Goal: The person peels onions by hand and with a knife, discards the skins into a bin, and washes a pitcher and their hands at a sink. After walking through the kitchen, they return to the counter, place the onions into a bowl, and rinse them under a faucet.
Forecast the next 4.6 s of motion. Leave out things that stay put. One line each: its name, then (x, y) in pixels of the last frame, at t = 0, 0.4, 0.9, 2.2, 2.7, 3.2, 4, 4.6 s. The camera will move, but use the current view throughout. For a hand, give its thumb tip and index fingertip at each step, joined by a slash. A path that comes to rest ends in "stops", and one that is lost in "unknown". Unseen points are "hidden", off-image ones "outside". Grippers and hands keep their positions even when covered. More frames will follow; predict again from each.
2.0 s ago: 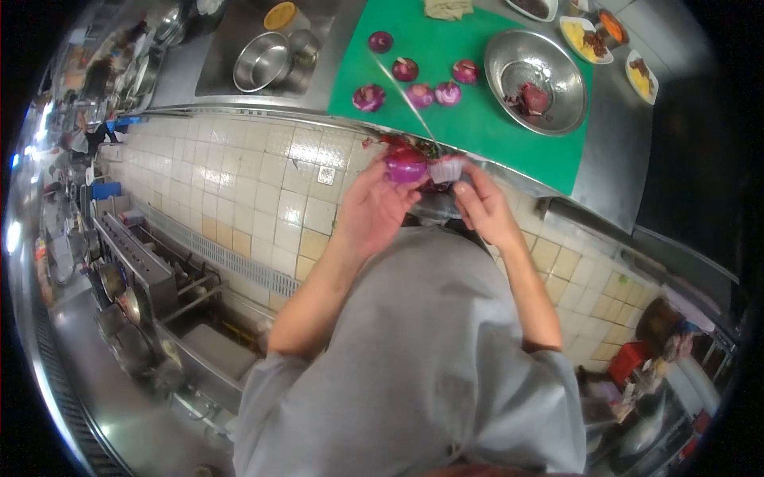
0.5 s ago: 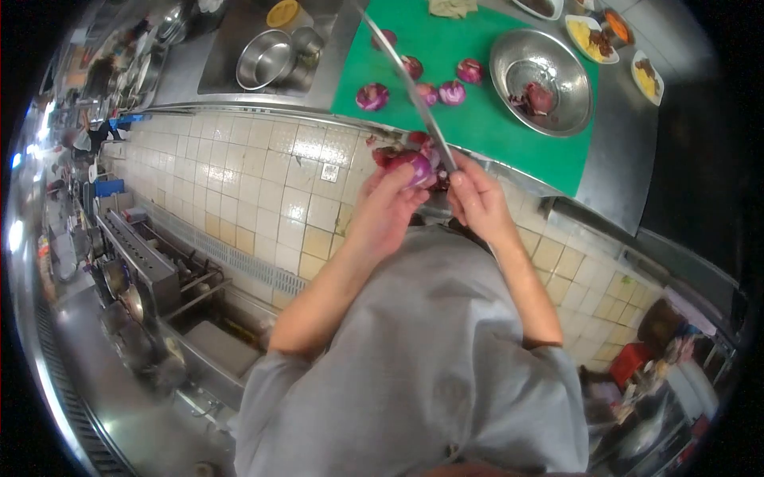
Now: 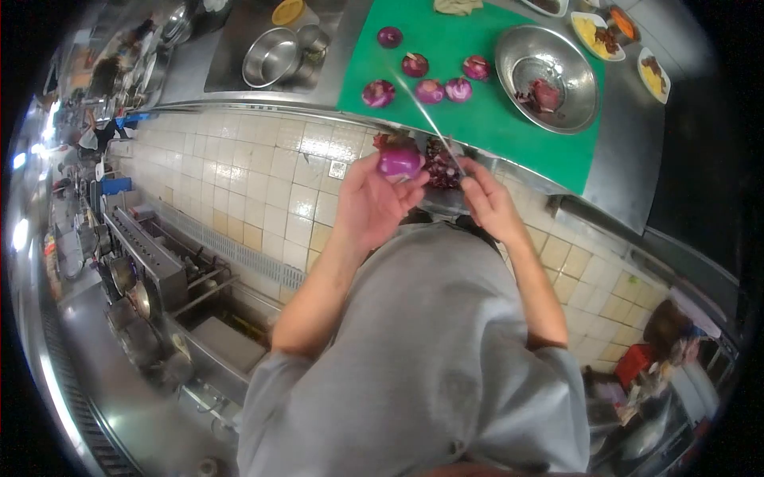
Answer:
long kitchen knife: (432, 125) (414, 129) (374, 151) (454, 117) (399, 148) (400, 138) (418, 132) (384, 158)
red onion: (399, 161) (401, 159) (403, 171) (409, 173) (408, 167) (414, 174) (400, 154) (409, 163)
left hand: (373, 154)/(408, 148) (393, 163)/(400, 134) (421, 197)/(404, 143) (427, 200)/(405, 151) (423, 184)/(400, 140) (423, 195)/(405, 150) (380, 154)/(399, 139) (401, 169)/(416, 151)
right hand: (465, 182)/(458, 165) (459, 195)/(461, 159) (438, 215)/(438, 161) (474, 173)/(453, 159) (451, 204)/(450, 160) (442, 204)/(436, 161) (463, 192)/(462, 162) (440, 214)/(435, 164)

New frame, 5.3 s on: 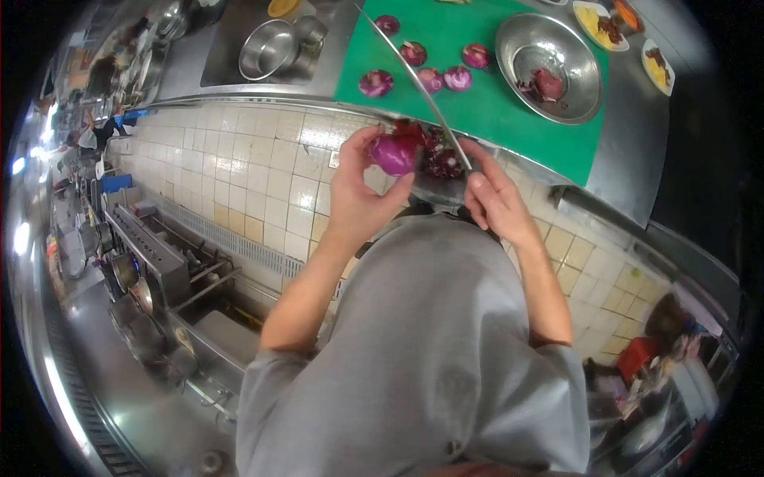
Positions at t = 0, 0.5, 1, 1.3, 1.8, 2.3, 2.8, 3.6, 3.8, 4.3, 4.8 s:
long kitchen knife: (432, 105) (403, 121) (436, 110) (440, 122) (442, 129) (373, 149) (473, 109) (443, 124) (459, 123) (611, 152) (603, 166)
red onion: (394, 153) (412, 171) (373, 157) (379, 128) (392, 137) (416, 153) (404, 148) (413, 91) stops
red onion: (548, 83) (548, 83) (548, 83) (548, 83) (548, 83) (548, 83) (548, 83) (548, 83) (548, 83) (563, 88) (553, 117)
left hand: (409, 174)/(378, 129) (413, 188)/(406, 161) (386, 175)/(367, 135) (373, 134)/(371, 110) (383, 149)/(384, 114) (403, 174)/(407, 129) (397, 159)/(400, 120) (390, 135)/(370, 114) (390, 122)/(375, 97) (563, 96)/(558, 62) (552, 138)/(558, 98)
right hand: (473, 175)/(461, 147) (447, 178)/(441, 146) (471, 169)/(461, 150) (475, 176)/(469, 152) (481, 186)/(471, 156) (436, 208)/(441, 144) (489, 174)/(480, 145) (470, 191)/(464, 158) (482, 191)/(469, 151) (585, 223)/(587, 187) (579, 225)/(584, 197)

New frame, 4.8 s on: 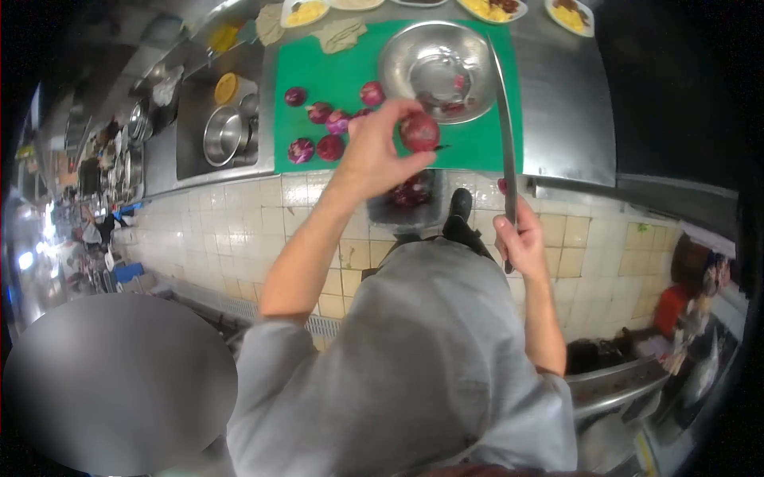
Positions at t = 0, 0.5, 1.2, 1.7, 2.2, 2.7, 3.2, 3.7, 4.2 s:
long kitchen knife: (507, 149) (358, 137) (328, 179) (331, 163) (350, 144) (362, 146) (344, 184) (341, 178) (288, 196)
red onion: (419, 131) (352, 187) (332, 187) (350, 200) (349, 197) (347, 214) (334, 196) (331, 192) (315, 189)
left hand: (424, 151)/(417, 111) (348, 199)/(352, 166) (330, 201)/(325, 165) (362, 220)/(352, 184) (335, 214)/(344, 175) (332, 215)/(341, 190) (320, 197)/(334, 185) (342, 206)/(343, 167) (331, 212)/(308, 169)
right hand: (497, 219)/(501, 187) (405, 213)/(402, 173) (376, 241)/(377, 193) (375, 230)/(370, 188) (387, 206)/(374, 185) (394, 201)/(383, 189) (377, 227)/(376, 192) (383, 231)/(383, 191) (348, 249)/(342, 192)

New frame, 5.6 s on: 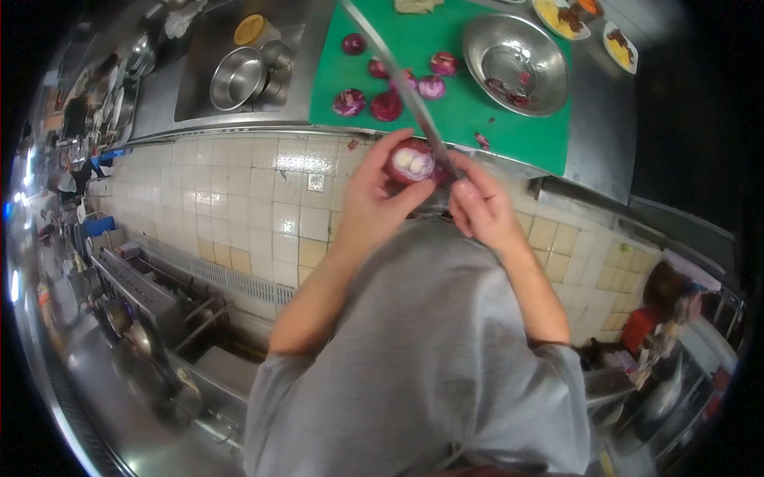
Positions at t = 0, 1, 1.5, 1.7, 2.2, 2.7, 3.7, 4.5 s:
long kitchen knife: (415, 107) (382, 148) (382, 141) (415, 122) (421, 117) (380, 148) (422, 110) (475, 117)
red onion: (412, 161) (411, 163) (410, 180) (412, 171) (402, 163) (407, 162) (416, 171) (406, 167)
left hand: (433, 183)/(415, 134) (428, 180)/(410, 144) (432, 196)/(413, 158) (432, 191)/(417, 147) (417, 182)/(402, 139) (429, 175)/(410, 143) (432, 185)/(414, 145) (413, 172)/(408, 148)
right hand: (449, 187)/(438, 158) (442, 213)/(441, 161) (439, 205)/(439, 162) (456, 187)/(438, 166) (466, 178)/(453, 156) (443, 210)/(440, 158) (457, 175)/(445, 157) (500, 183)/(489, 152)

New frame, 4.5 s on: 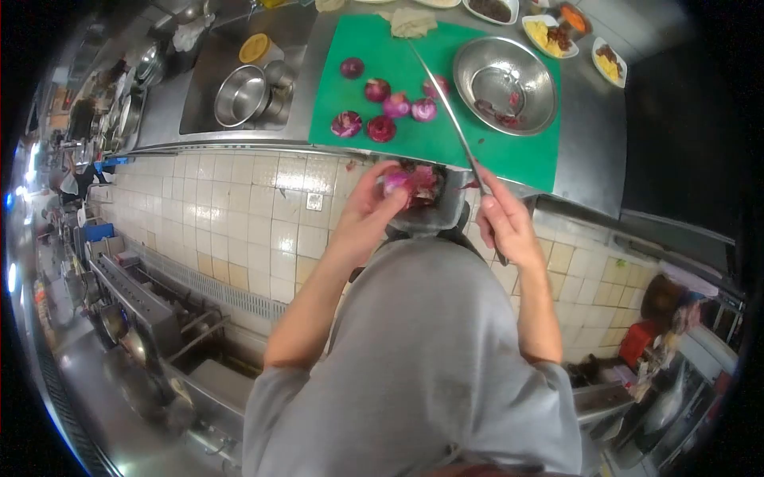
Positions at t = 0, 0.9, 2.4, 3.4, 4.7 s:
long kitchen knife: (461, 137) (380, 168) (385, 153) (405, 143) (407, 138)
red onion: (396, 185) (407, 195) (408, 186) (394, 182) (419, 200)
left hand: (402, 189)/(398, 167) (430, 208)/(415, 165) (430, 205)/(414, 161) (403, 198)/(386, 161) (435, 222)/(418, 175)
right hand: (484, 199)/(475, 170) (442, 231)/(443, 182) (443, 227)/(438, 185) (450, 209)/(444, 179) (446, 207)/(432, 184)

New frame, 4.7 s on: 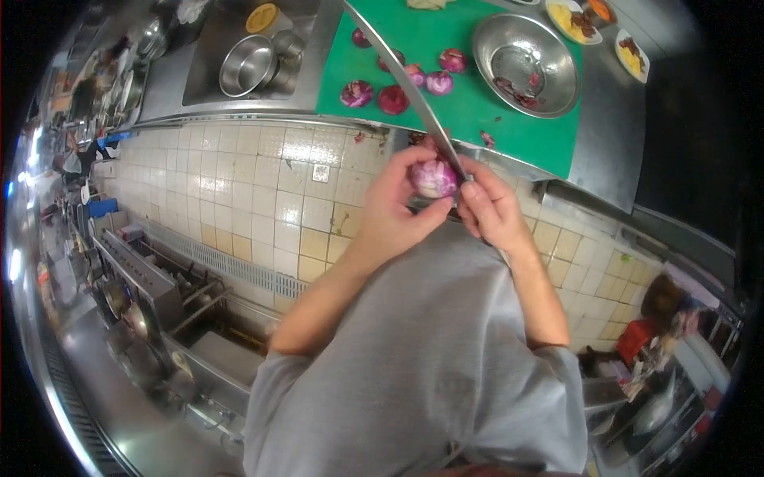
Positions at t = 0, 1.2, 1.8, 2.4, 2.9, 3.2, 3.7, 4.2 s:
long kitchen knife: (423, 110) (415, 117) (361, 121) (592, 105) (575, 107) (579, 104) (596, 103) (596, 103)
red onion: (433, 178) (421, 177) (347, 169) (392, 174) (459, 118) (461, 109) (467, 100) (467, 100)
steel colander bowl: (526, 66) (526, 66) (526, 66) (526, 66) (526, 66) (526, 66) (525, 65) (507, 83)
left hand: (449, 201)/(433, 150) (428, 193)/(424, 159) (334, 164)/(343, 151) (394, 180)/(390, 155) (469, 133)/(459, 107) (468, 122)/(468, 99) (465, 117)/(456, 87) (543, 107)/(543, 64)
right hand: (462, 187)/(447, 161) (437, 202)/(440, 148) (428, 187)/(424, 149) (577, 152)/(583, 136) (568, 130)/(574, 109) (574, 119)/(581, 104) (552, 98)/(546, 98) (551, 133)/(546, 116)

